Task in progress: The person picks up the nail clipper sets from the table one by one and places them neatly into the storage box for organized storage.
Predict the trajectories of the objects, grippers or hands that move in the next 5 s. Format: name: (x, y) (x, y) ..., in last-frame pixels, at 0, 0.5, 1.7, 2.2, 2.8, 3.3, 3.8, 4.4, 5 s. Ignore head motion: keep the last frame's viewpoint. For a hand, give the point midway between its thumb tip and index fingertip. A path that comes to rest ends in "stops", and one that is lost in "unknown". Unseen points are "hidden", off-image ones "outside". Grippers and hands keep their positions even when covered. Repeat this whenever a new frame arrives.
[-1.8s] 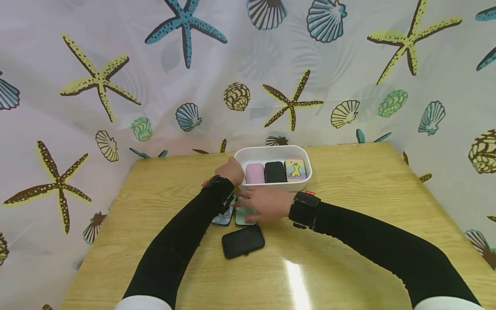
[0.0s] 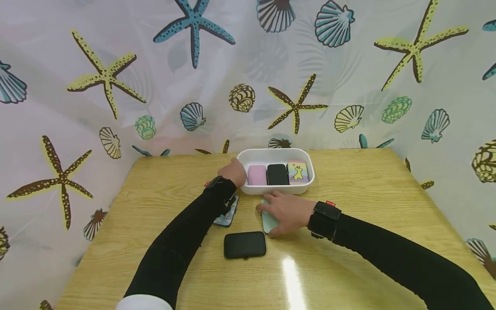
mint green nail clipper case: (271, 217) (266, 203) (255, 173) (255, 175) (255, 175) (255, 176) (255, 177) (258, 174) (258, 174)
right hand: (264, 219) (259, 204) (250, 175) (251, 177) (250, 178) (250, 177) (254, 178) (243, 236) (245, 239)

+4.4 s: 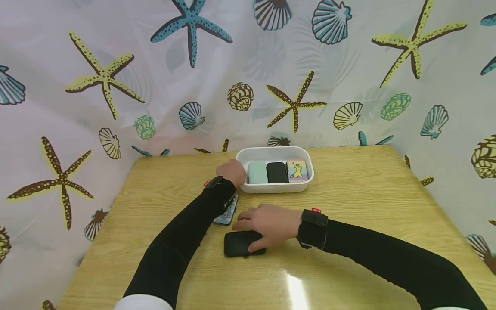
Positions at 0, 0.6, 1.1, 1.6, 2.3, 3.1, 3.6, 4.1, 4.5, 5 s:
black nail clipper case: (244, 244) (247, 242) (260, 223) (273, 213) (276, 211) (281, 215) (279, 210) (282, 176) (296, 159) (296, 169)
right hand: (243, 234) (245, 237) (257, 220) (269, 211) (272, 210) (275, 216) (270, 210) (275, 178) (286, 160) (286, 166)

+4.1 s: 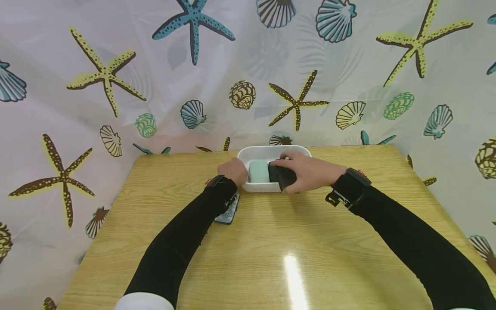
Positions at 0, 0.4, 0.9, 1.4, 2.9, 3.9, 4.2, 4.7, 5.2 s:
black nail clipper case: (284, 175) (298, 159) (298, 168) stops
blue cartoon-patterned nail clipper case: (229, 211) (229, 211) (229, 211) (229, 211) (229, 211) (229, 211) (230, 208) (236, 208) (257, 187)
left hand: (242, 170) (241, 169) (241, 169) (241, 169) (242, 171) (237, 192) (239, 205) (243, 203) (264, 185)
right hand: (277, 178) (288, 159) (288, 165) (288, 167) (307, 152) (310, 163) stops

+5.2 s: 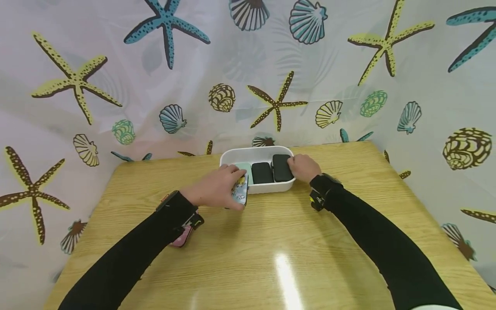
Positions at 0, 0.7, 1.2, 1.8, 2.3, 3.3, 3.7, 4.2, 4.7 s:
blue cartoon-patterned nail clipper case: (239, 189) (259, 165) (264, 170) stops
left hand: (247, 186) (266, 166) (269, 175) (271, 175) (270, 176) (257, 164) (226, 181) (204, 217) (200, 225)

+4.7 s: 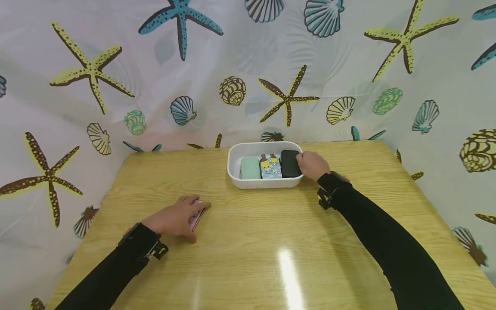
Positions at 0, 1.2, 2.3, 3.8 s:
pink cartoon-patterned nail clipper case: (194, 217) (229, 177) (252, 166) (251, 167)
left hand: (207, 217) (240, 175) (259, 165) (232, 166)

